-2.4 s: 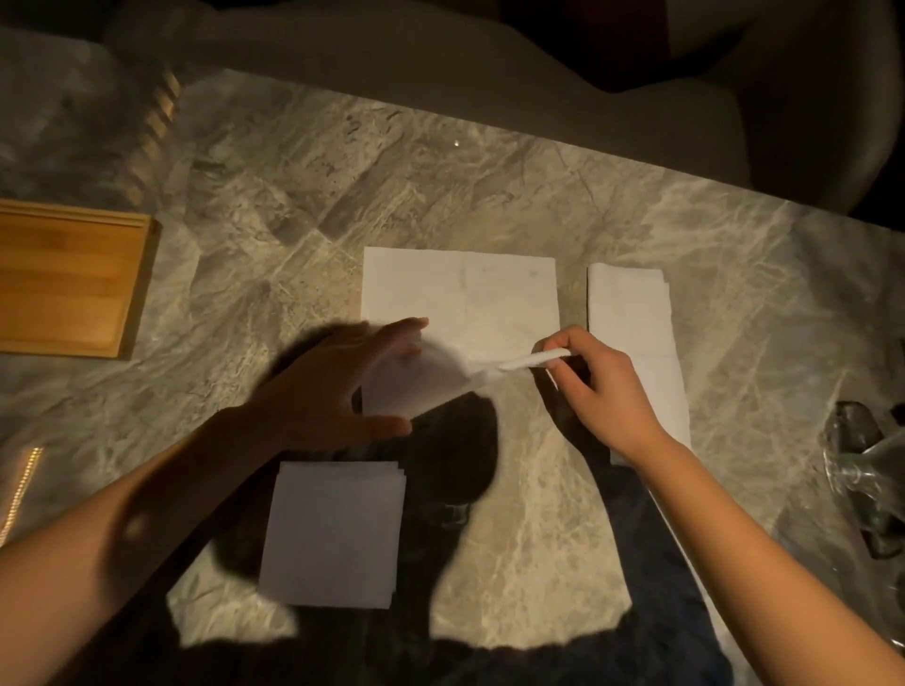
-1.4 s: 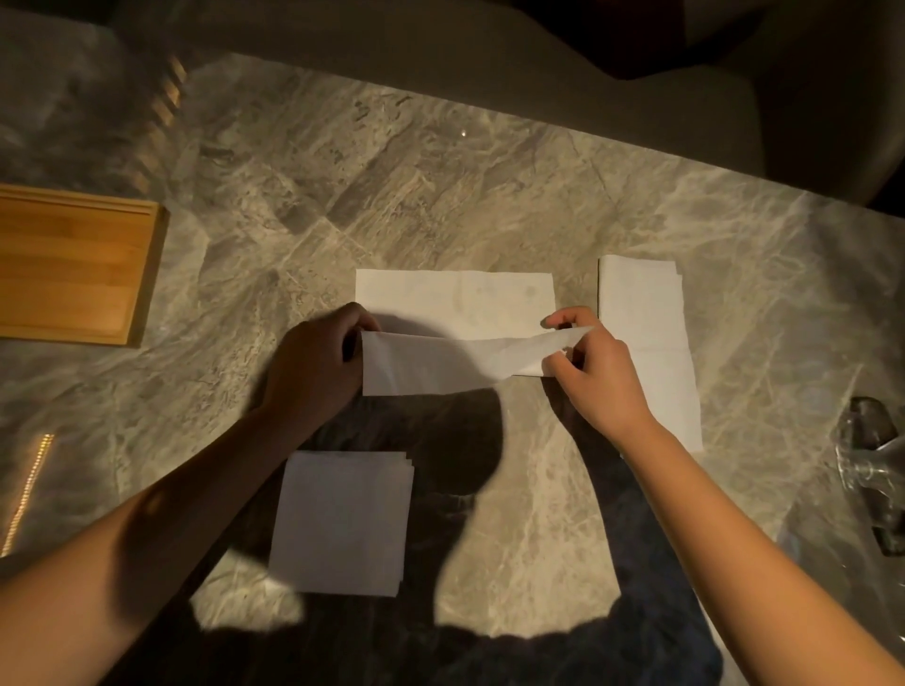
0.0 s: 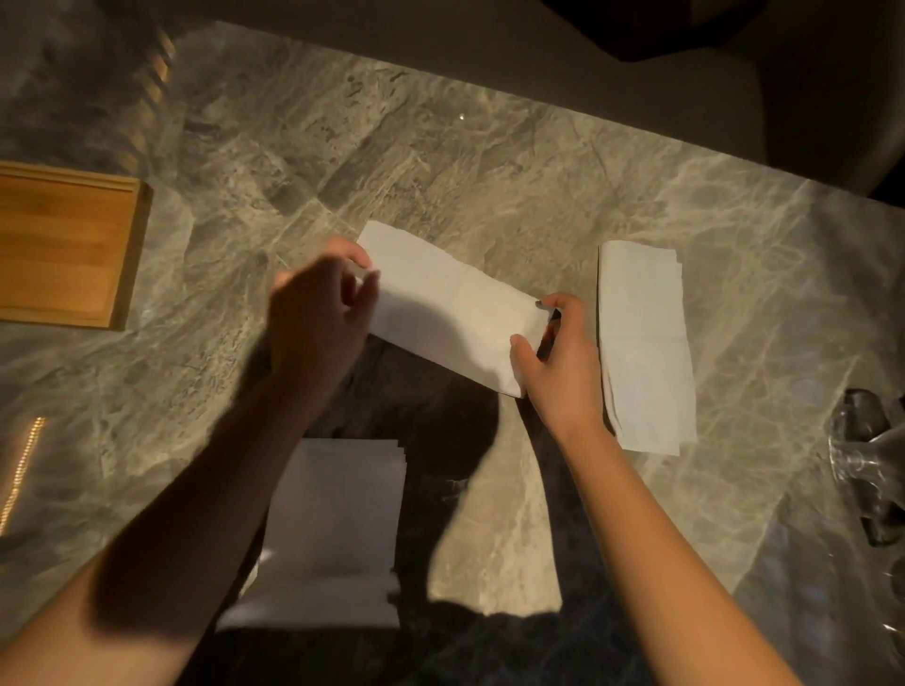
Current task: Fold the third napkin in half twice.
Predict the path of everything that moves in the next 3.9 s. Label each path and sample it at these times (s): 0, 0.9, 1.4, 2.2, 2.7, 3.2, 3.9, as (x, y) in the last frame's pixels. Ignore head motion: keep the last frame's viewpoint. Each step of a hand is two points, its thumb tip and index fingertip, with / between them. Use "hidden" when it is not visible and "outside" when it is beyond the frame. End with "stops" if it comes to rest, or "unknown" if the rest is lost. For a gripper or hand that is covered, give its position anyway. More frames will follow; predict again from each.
white paper napkin: (450, 308) (452, 310) (454, 306) (452, 301) (459, 295) stops
left hand: (375, 267)/(366, 270) (408, 354)/(425, 308) (426, 369)/(430, 306) (413, 371)/(431, 305) (404, 328)/(418, 316) (415, 328)/(415, 311) (409, 282)/(399, 296)
right hand: (520, 336)/(545, 299) (467, 357)/(453, 299) (485, 402)/(473, 349) (505, 357)/(501, 351) (493, 362)/(497, 309) (493, 341)/(493, 330) (500, 320)/(512, 306)

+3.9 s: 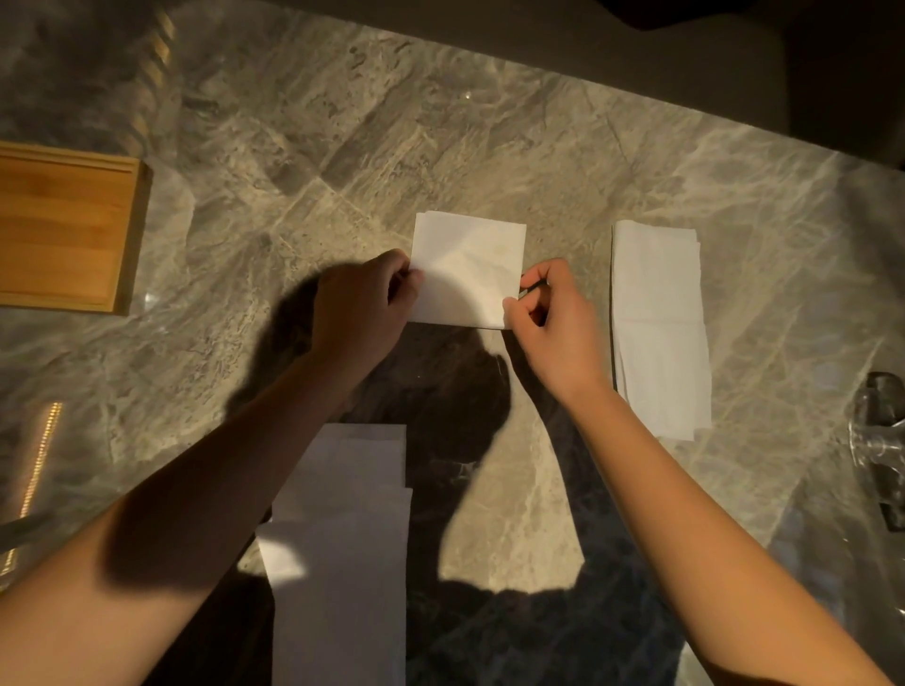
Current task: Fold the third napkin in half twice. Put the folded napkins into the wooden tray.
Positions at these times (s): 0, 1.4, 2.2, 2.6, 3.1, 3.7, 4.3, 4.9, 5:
white paper napkin: (467, 270) (458, 273) (463, 277) (463, 281) (455, 312) (435, 451) (408, 601) (422, 579) (428, 564)
stack of folded white napkins: (339, 546) (339, 546) (339, 546) (339, 546) (339, 546) (339, 546) (339, 546) outside (267, 657)
left hand: (416, 263)/(406, 278) (427, 312)/(411, 252) (422, 315)/(408, 245) (447, 324)/(416, 302) (416, 316)/(413, 295) (380, 462)/(398, 439) outside/(310, 681) (304, 655)/(315, 638) (309, 600)/(310, 607)
right hand: (510, 302)/(522, 287) (460, 301)/(456, 258) (494, 344)/(491, 319) (493, 323)/(493, 318) (488, 369)/(483, 356) (467, 452)/(455, 432) (439, 601)/(419, 577) (457, 573)/(436, 549) (465, 559)/(450, 532)

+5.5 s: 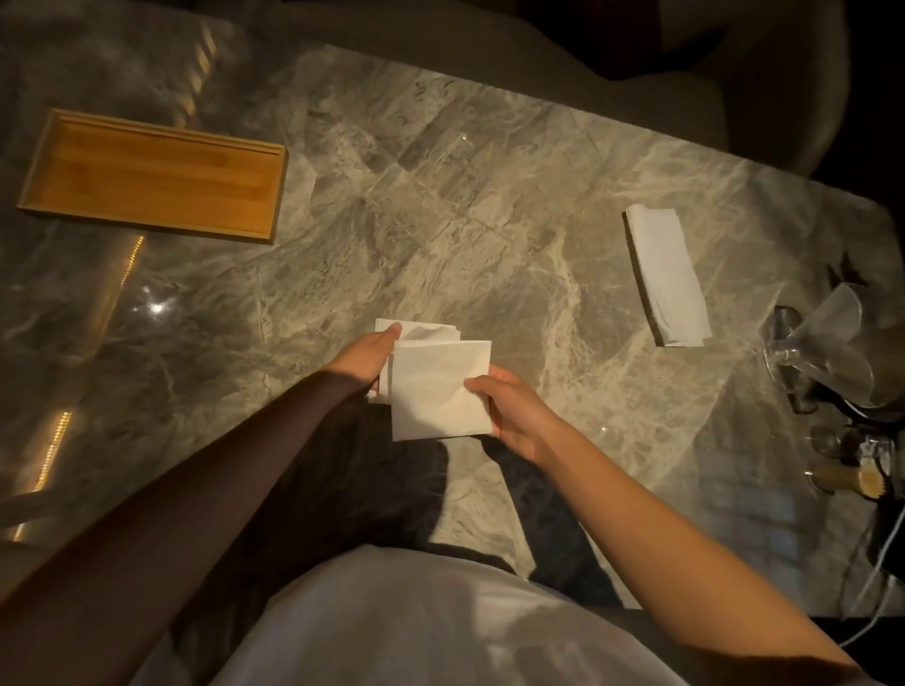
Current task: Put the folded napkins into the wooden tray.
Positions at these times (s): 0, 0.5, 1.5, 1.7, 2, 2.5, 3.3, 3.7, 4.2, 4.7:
white paper napkin: (440, 389) (429, 364) (429, 373) (424, 375) (422, 375) (412, 387) (425, 364) (421, 360) (408, 349) (406, 355)
stack of folded white napkins: (403, 347) (414, 369) (411, 373) (411, 373) (415, 373) (416, 364) (418, 361) hidden hidden hidden
left hand: (398, 323)/(408, 346) (377, 365)/(379, 355) (385, 403)/(367, 368) (387, 409)/(372, 377) (376, 391)/(380, 375) (381, 382)/(387, 372) (391, 366)/(398, 355) (388, 370)/(393, 342) (377, 361)/(366, 326) (381, 356)/(353, 332)
right hand: (464, 385)/(450, 367) (454, 370)/(440, 353) (461, 370)/(444, 361) (457, 375)/(442, 372) (457, 377)/(442, 379) (445, 381)/(439, 383) (465, 359)/(477, 348) (460, 345)/(471, 351) (458, 344)/(460, 327) (466, 347)/(467, 334)

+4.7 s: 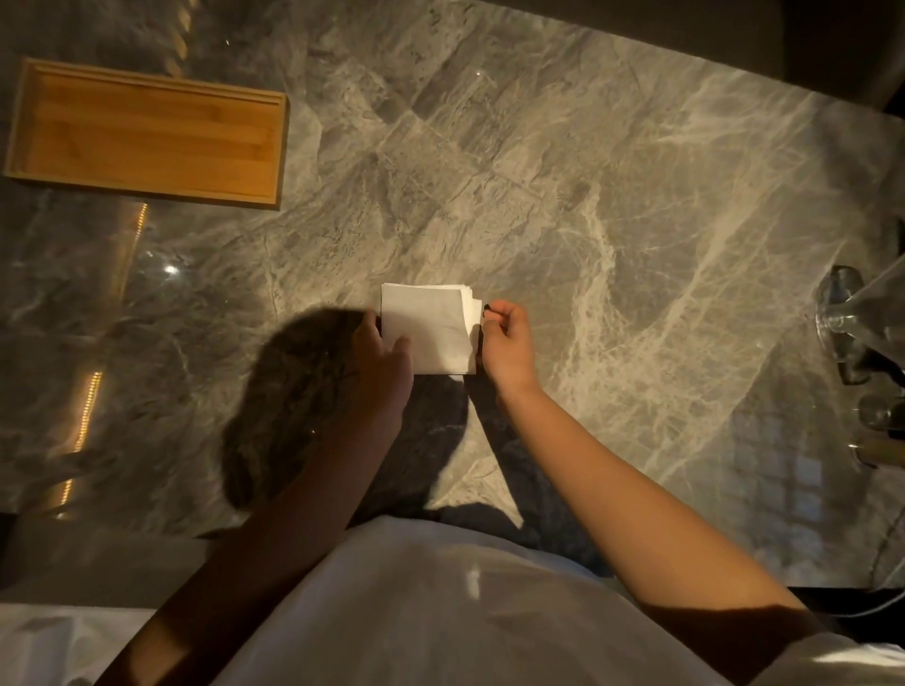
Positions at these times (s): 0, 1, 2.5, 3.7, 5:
white paper napkin: (427, 330) (425, 328) (439, 320) (216, 181) (197, 133)
left hand: (401, 332)/(370, 305) (401, 326)/(380, 310) (408, 317)/(409, 309) (176, 167)/(187, 169) (179, 125)/(128, 71)
right hand: (491, 320)/(491, 305) (438, 349)/(442, 345) (466, 338)/(487, 300) (258, 167)/(242, 161) (256, 112)/(230, 104)

